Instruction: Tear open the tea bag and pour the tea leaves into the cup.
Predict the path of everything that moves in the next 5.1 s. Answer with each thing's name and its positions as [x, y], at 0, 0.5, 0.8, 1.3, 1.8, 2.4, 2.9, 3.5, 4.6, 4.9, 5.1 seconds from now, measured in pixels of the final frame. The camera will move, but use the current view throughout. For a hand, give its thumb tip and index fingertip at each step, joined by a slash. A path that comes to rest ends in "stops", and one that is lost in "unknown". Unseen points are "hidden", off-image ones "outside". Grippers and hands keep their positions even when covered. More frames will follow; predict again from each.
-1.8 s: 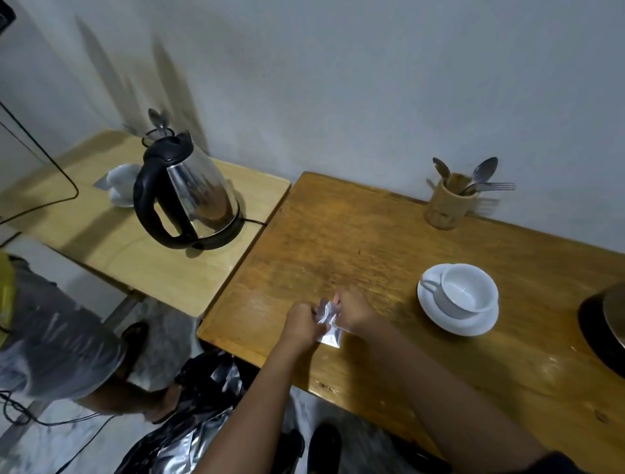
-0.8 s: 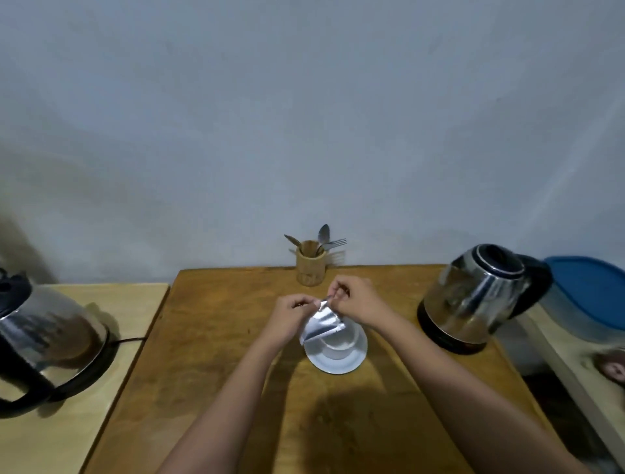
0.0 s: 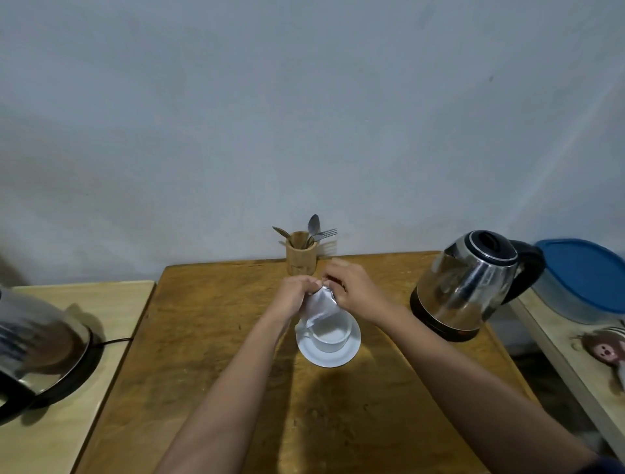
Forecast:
silver foil tea sachet: [320, 307] [319, 300] [289, 292] [236, 318] [242, 327] [341, 299] [341, 317] [331, 313] [329, 314] stops
narrow silver foil strip: hidden hidden [329, 294] [286, 389] [278, 397] stops
left hand: [318, 289]/[326, 288] [314, 274]/[321, 284] [279, 270]/[287, 276] [225, 299]/[231, 307] [228, 311]/[233, 308] [325, 303]/[326, 304] [326, 307]/[332, 312] [327, 311]/[328, 308] [321, 309]/[322, 308] [316, 304]/[319, 305] [311, 306]/[315, 306]
right hand: [330, 281]/[323, 287] [328, 283]/[321, 284] [329, 293]/[327, 296] [289, 369]/[281, 380] [255, 347]/[249, 352] [354, 299]/[352, 297] [348, 304]/[350, 310] [339, 303]/[334, 306] [338, 307]/[340, 312] [334, 309]/[341, 316] [336, 306]/[338, 313]

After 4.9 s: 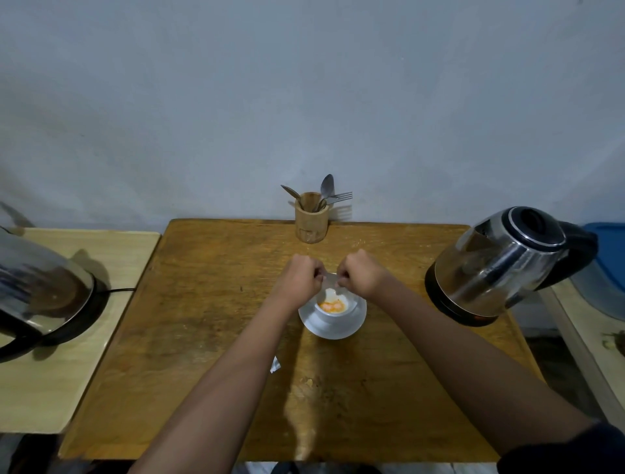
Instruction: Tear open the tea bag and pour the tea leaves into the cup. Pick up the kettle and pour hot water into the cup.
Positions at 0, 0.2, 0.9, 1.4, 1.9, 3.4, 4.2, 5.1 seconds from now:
silver foil tea sachet: [331, 283] [331, 283] [337, 287] [335, 284] [319, 282] [261, 348] stops
steel electric kettle with black handle: [502, 265] [502, 265] [502, 265] [502, 265] [502, 265] [502, 265] [486, 266] [501, 258]
left hand: [320, 274]/[323, 274] [315, 275]/[319, 276] [323, 283]/[326, 284] [327, 281]/[327, 282] [312, 283]/[313, 273] [297, 286]/[305, 298] [298, 290]/[305, 293] [302, 289]/[308, 295]
right hand: [340, 281]/[346, 290] [341, 278]/[343, 285] [348, 275]/[344, 284] [350, 274]/[353, 286] [335, 281]/[336, 283] [569, 215]/[564, 215] [602, 240]/[577, 242] [607, 270]/[589, 275]

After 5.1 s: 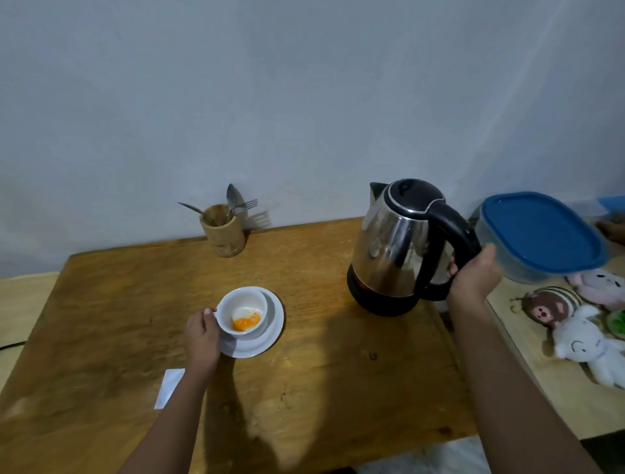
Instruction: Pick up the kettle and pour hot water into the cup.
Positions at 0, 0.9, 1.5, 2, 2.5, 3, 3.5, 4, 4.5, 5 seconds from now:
steel electric kettle with black handle: [403, 245] [312, 304] [298, 304] [292, 298] [293, 293] [293, 292] [294, 287] [299, 286] [296, 283] [290, 278]
right hand: [480, 246]/[464, 254] [334, 228]/[345, 260] [286, 226]/[306, 254] [269, 223]/[290, 249] [262, 221]/[284, 245] [257, 219]/[280, 243] [254, 217]/[278, 239] [256, 215]/[280, 237] [250, 214]/[274, 236] [236, 211]/[262, 232]

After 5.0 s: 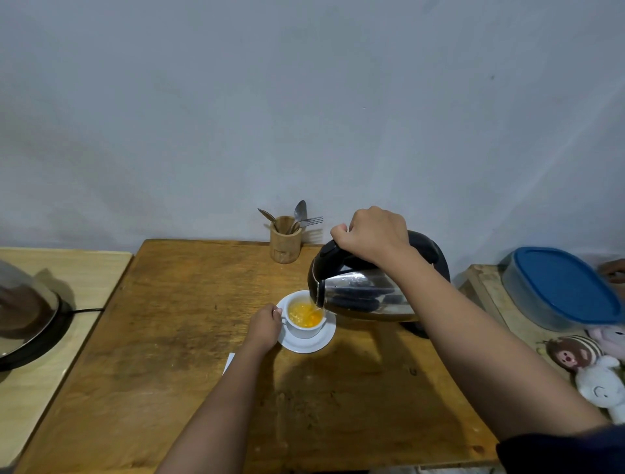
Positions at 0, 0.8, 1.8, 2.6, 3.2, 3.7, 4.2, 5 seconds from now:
steel electric kettle with black handle: [373, 283] [372, 284] [380, 310] [443, 276] [446, 277] [441, 275] [445, 276] [439, 274]
right hand: [342, 222]/[363, 241] [337, 224]/[359, 242] [398, 244]/[409, 268] [527, 267]/[518, 280] [534, 278]/[521, 285] [533, 278]/[527, 285] [544, 267]/[523, 281] [531, 267]/[509, 270]

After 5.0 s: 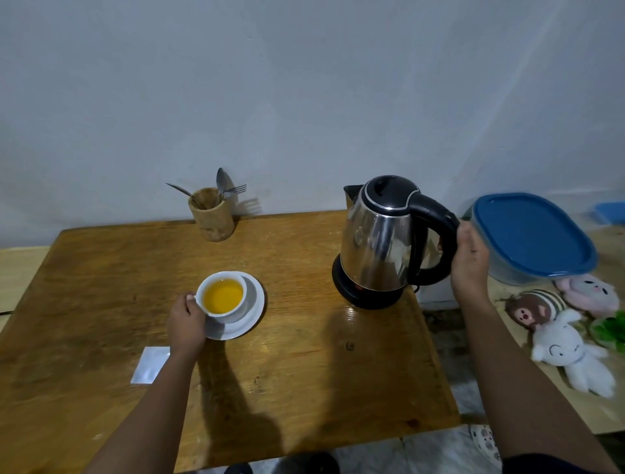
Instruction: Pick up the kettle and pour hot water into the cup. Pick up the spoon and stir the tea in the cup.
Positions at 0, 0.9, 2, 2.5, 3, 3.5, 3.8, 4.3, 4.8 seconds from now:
steel electric kettle with black handle: [383, 237] [390, 243] [387, 246] [399, 246] stops
metal spoon: [191, 196] [191, 196] [191, 196] [191, 196] [191, 196] [194, 200] [190, 187] [203, 187] [228, 300]
right hand: [464, 222]/[442, 227] [473, 215]/[460, 226] [475, 229]/[454, 239] [426, 206]/[426, 189] [200, 204]/[194, 204] [201, 196]/[206, 200] [196, 192]/[195, 198] [210, 187]/[210, 195] [241, 299]/[242, 302]

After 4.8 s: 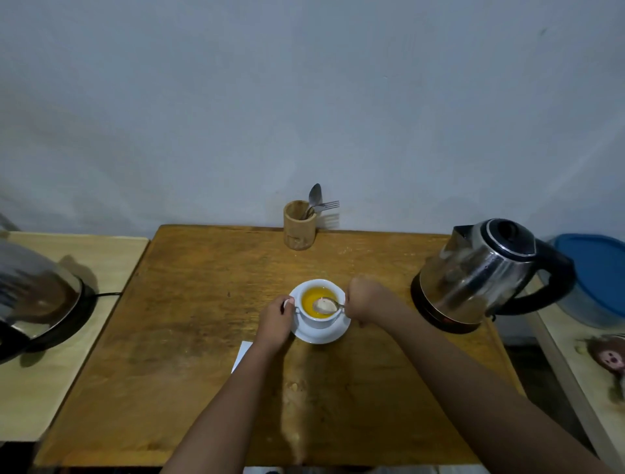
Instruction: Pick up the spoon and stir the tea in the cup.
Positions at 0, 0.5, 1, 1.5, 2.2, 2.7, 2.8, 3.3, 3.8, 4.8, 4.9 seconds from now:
metal spoon: [337, 306] [331, 304] [330, 302] [324, 297] [316, 306] [322, 289] [320, 288] [322, 308] [317, 291] [340, 286] [342, 287]
right hand: [348, 306]/[350, 310] [348, 288]/[346, 301] [345, 282]/[339, 295] [326, 282]/[326, 286] [317, 295]/[316, 298] [322, 276]/[322, 284] [319, 277]/[321, 287] [320, 295]/[323, 306] [317, 281]/[319, 290] [357, 282]/[350, 284] [360, 280]/[352, 283]

